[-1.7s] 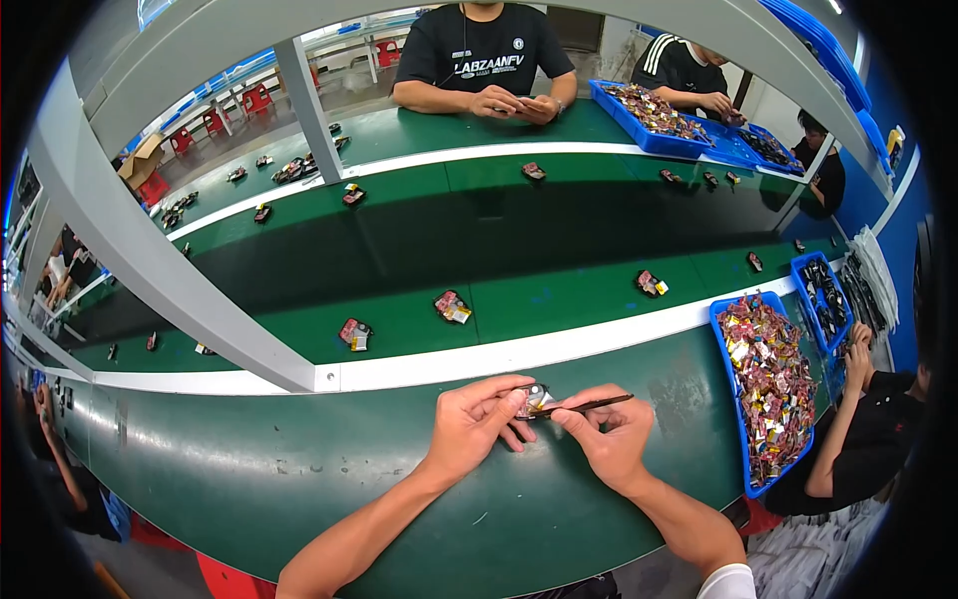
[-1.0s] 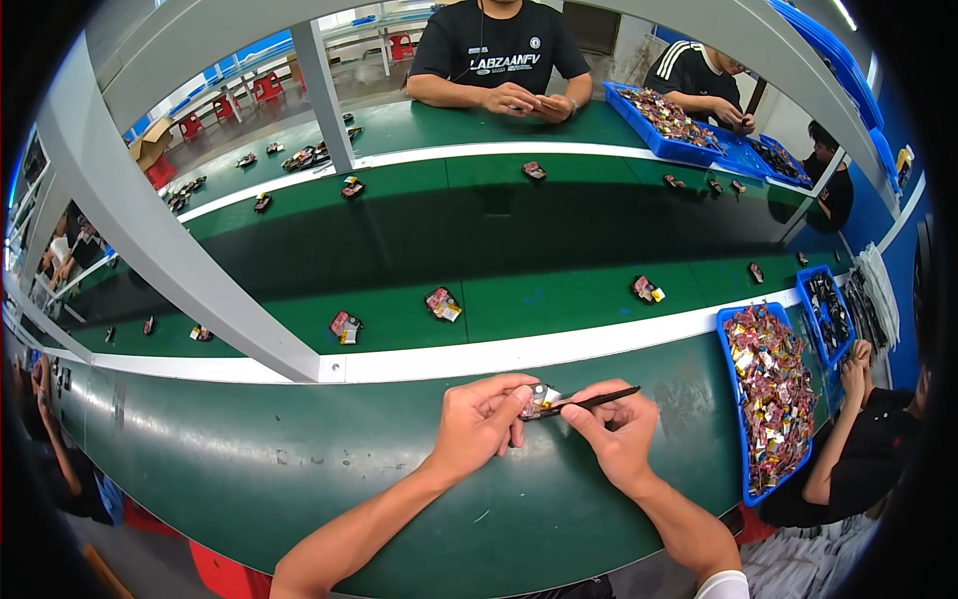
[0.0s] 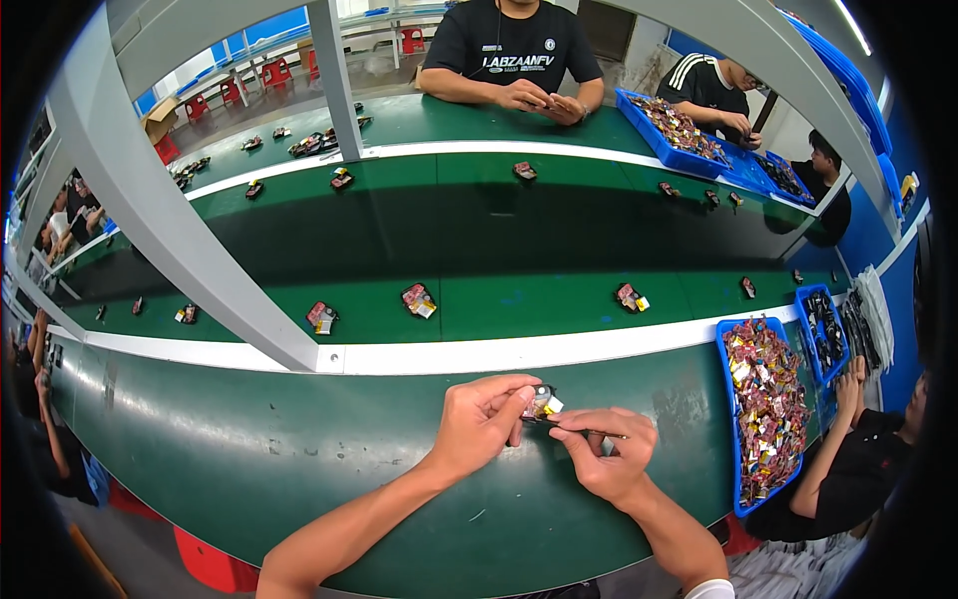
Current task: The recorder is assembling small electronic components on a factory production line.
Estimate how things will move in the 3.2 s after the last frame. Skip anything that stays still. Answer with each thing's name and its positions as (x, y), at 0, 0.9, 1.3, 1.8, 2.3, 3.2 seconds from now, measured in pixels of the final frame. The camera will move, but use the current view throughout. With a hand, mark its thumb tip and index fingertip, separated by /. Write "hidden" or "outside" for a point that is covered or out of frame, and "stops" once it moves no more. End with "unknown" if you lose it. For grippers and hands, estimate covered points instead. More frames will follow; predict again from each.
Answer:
black tweezers: (590, 433) (577, 441) (577, 439) (575, 439) (579, 435) (591, 397)
small black electronic module with battery: (540, 404) (544, 404) (553, 408) (558, 413) (565, 412) (443, 300)
small black electronic module with battery: (419, 301) (419, 301) (419, 301) (419, 301) (419, 301) (367, 242)
left hand: (529, 392)/(540, 385) (539, 394)/(539, 389) (536, 389)/(535, 387) (533, 390)/(530, 390) (537, 396)/(541, 387) (393, 266)/(381, 256)
right hand: (559, 428)/(570, 426) (559, 429)/(556, 433) (558, 428)/(556, 431) (556, 430)/(554, 433) (559, 426)/(560, 429) (576, 397)/(587, 390)

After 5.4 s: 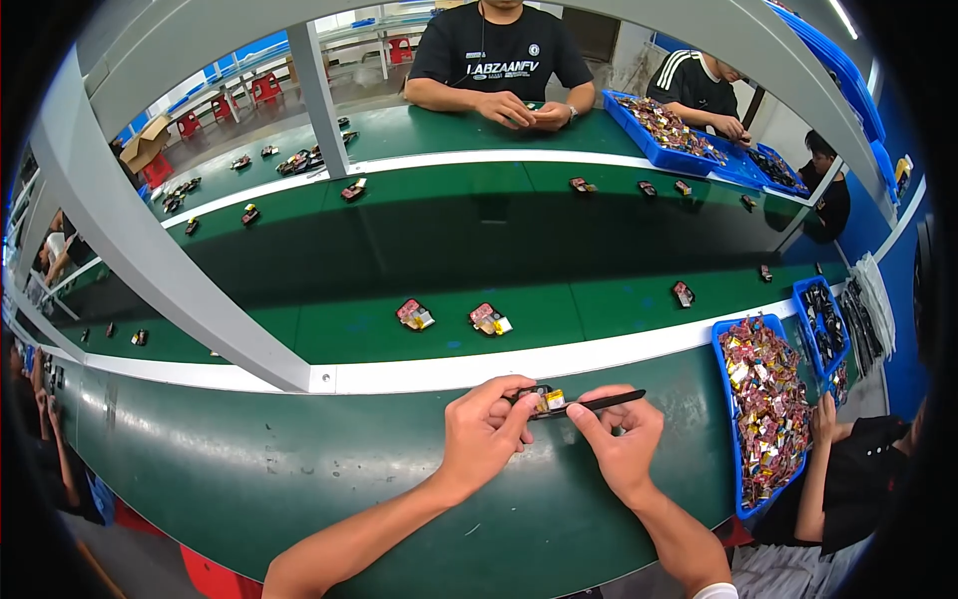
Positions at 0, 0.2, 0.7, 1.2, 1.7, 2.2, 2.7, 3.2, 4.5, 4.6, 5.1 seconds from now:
black tweezers: (599, 401) (599, 400) (602, 397) (603, 395) (600, 404) (596, 416) (599, 414) (594, 424) (596, 391) stops
small black electronic module with battery: (545, 401) (547, 401) (554, 401) (555, 400) (548, 410) (547, 416) (544, 408) (547, 408) (507, 302) stops
small black electronic module with battery: (488, 319) (488, 319) (488, 319) (488, 319) (488, 319) (488, 319) (488, 319) (488, 319) (375, 330) (369, 330) (458, 356)
left hand: (535, 400)/(534, 385) (536, 403)/(536, 385) (539, 406)/(539, 388) (535, 406)/(537, 388) (530, 400)/(539, 388) (529, 401)/(541, 391) (530, 404)/(539, 391) (529, 402)/(538, 387) (401, 288)/(384, 286) (368, 307)/(359, 304) (433, 341)/(429, 341)
right hand: (576, 406)/(587, 399) (577, 405)/(586, 397) (581, 405)/(584, 397) (580, 403)/(585, 396) (574, 414)/(583, 405) (566, 420)/(570, 421) (567, 418)/(577, 425) (561, 425)/(574, 430) (579, 393)/(586, 388) (574, 396)/(582, 389) (583, 397)/(591, 388)

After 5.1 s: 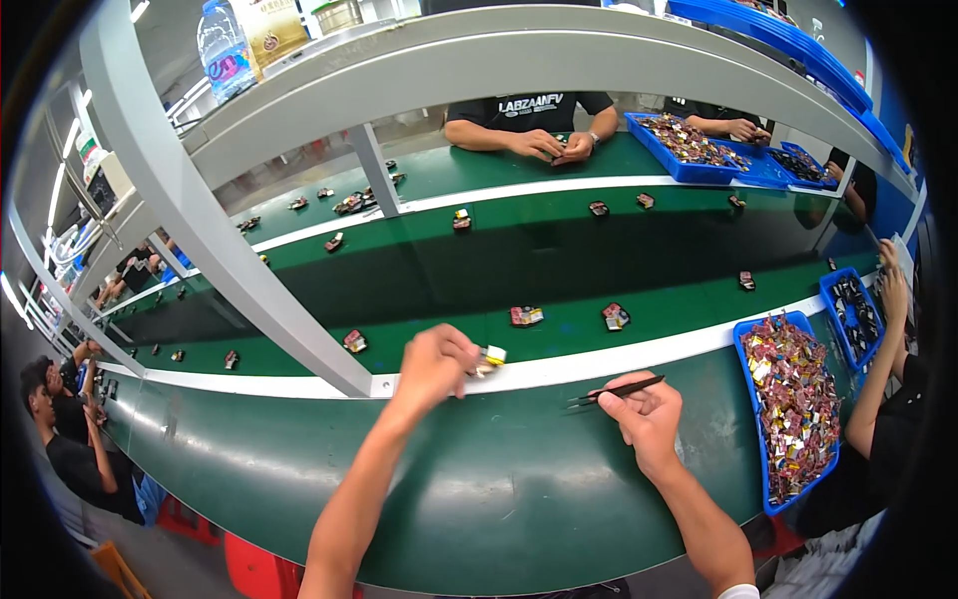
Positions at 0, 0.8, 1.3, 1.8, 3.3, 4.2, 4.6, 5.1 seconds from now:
black tweezers: (620, 391) (611, 410) (614, 402) (618, 403) (608, 417) (591, 435) (601, 414) (598, 414)
small black electronic module with battery: (488, 359) (559, 393) (561, 389) (563, 394) (558, 390) (562, 396) (459, 293) (437, 297)
small black electronic module with battery: (615, 316) (615, 316) (615, 316) (615, 316) (615, 316) (615, 316) (615, 316) (497, 334)
left hand: (470, 353)/(467, 354) (553, 396)/(547, 399) (556, 396)/(551, 398) (556, 402)/(565, 395) (550, 400)/(562, 395) (559, 408)/(562, 397) (453, 298)/(451, 294) (491, 323)/(484, 318)
right hand: (604, 397)/(612, 388) (586, 416)/(596, 406) (592, 409)/(598, 400) (593, 412)/(601, 403) (584, 420)/(591, 414) (576, 429)/(577, 430) (582, 414)/(592, 407) (581, 415)/(588, 408)

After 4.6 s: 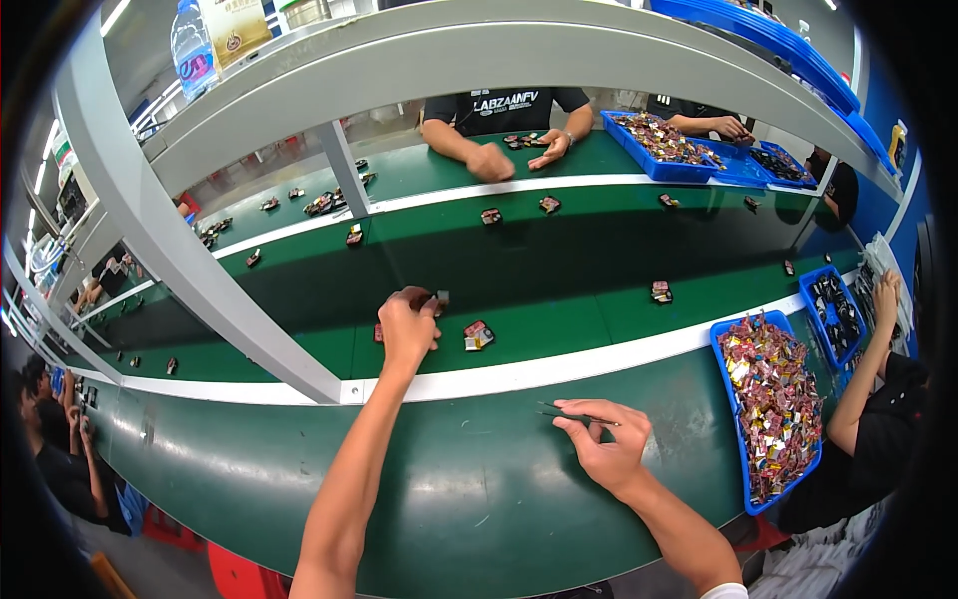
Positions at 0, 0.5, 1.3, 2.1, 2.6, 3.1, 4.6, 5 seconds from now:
black tweezers: (581, 418) (577, 417) (602, 397) (598, 400) (599, 398) (599, 400) (593, 417) (588, 424)
small black electronic module with battery: (430, 301) (338, 317) stops
small black electronic module with battery: (477, 335) (468, 340) (543, 401) stops
left hand: (431, 299)/(429, 295) (470, 323)/(464, 318) (533, 389)/(536, 386) (537, 395)/(539, 389) stops
right hand: (562, 417)/(571, 410) (560, 418)/(568, 411) (577, 405)/(586, 397) (575, 407)/(583, 399) (575, 405)/(580, 398) (576, 407)/(581, 400) (565, 420)/(572, 412) (565, 421)/(570, 418)

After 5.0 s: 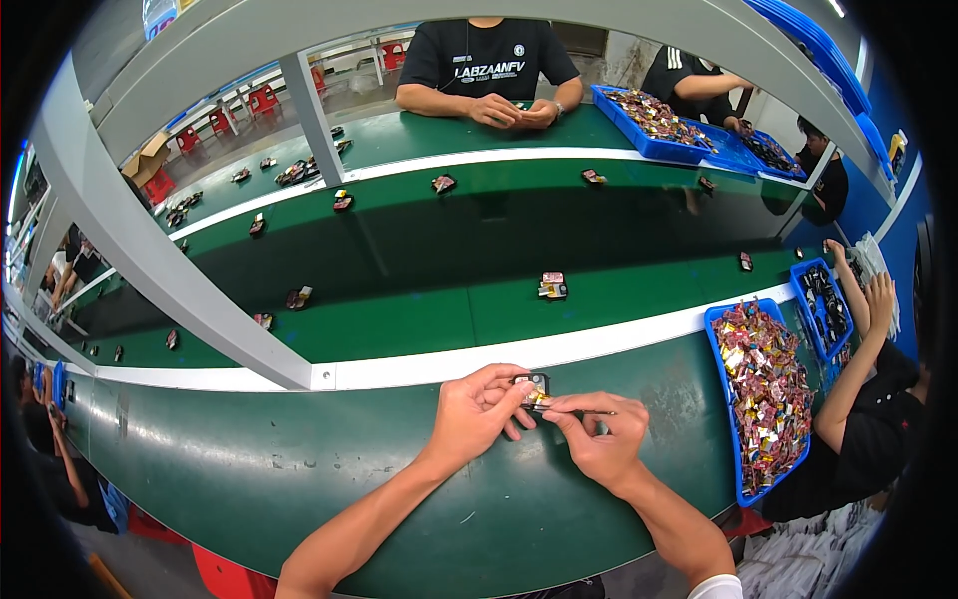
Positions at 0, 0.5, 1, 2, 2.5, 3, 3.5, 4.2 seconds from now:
black tweezers: (578, 412) (574, 406) (569, 399) (561, 404) (564, 400) (579, 392) stops
small black electronic module with battery: (533, 392) (530, 382) (469, 250) (368, 299) stops
small black electronic module with battery: (552, 285) (552, 285) (552, 285) (517, 309) (514, 342) (517, 395) stops
left hand: (527, 386)/(530, 375) (506, 361)/(509, 359) (458, 260)/(463, 255) (494, 290)/(486, 288) (488, 321)/(491, 323) (502, 381)/(503, 382) (509, 386)/(510, 378) (517, 391)/(518, 379)
right hand: (553, 409)/(559, 405) (549, 407)/(557, 405) (549, 400)/(557, 391) (540, 405)/(549, 395) (545, 404)/(552, 395) (559, 400)/(567, 387) (553, 405)/(561, 396) (557, 396)/(564, 387)

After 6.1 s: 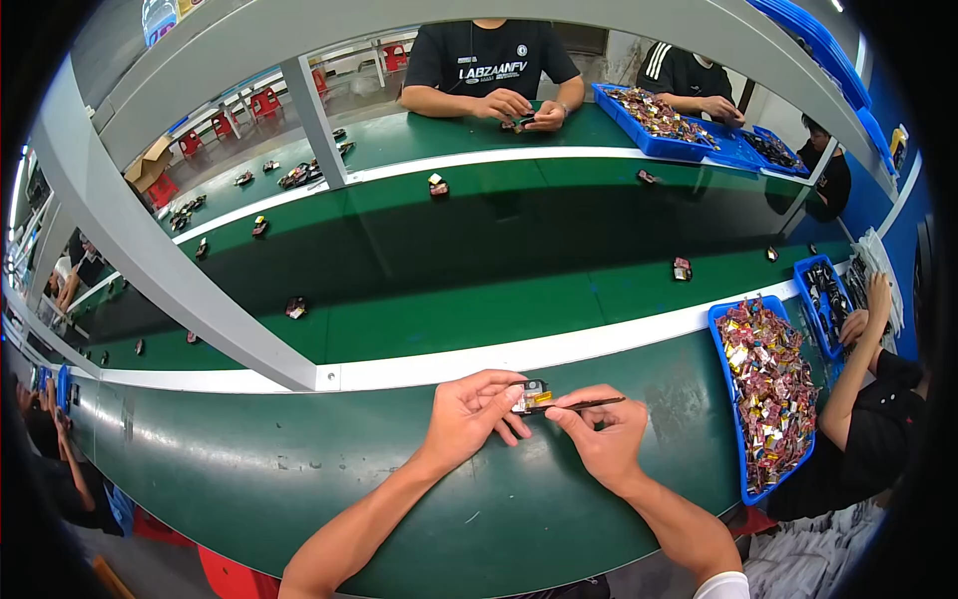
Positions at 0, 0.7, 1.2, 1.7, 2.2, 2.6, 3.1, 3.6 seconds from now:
black tweezers: (584, 404) (578, 410) (566, 429) (585, 412) (585, 384) (593, 390) stops
small black electronic module with battery: (533, 397) (532, 398) (530, 402) (538, 392) (462, 310) (445, 315) (425, 316) (425, 316)
left hand: (515, 389)/(527, 381) (516, 391)/(525, 383) (521, 390)/(525, 386) (529, 377)/(532, 376) (455, 305)/(442, 289) (468, 324)/(469, 319) (487, 323)/(481, 338) (480, 330)/(478, 331)
right hand: (553, 408)/(563, 404) (552, 414)/(560, 415) (547, 419)/(546, 425) (559, 406)/(563, 409) (567, 387)/(576, 381) (571, 396)/(578, 388) stops

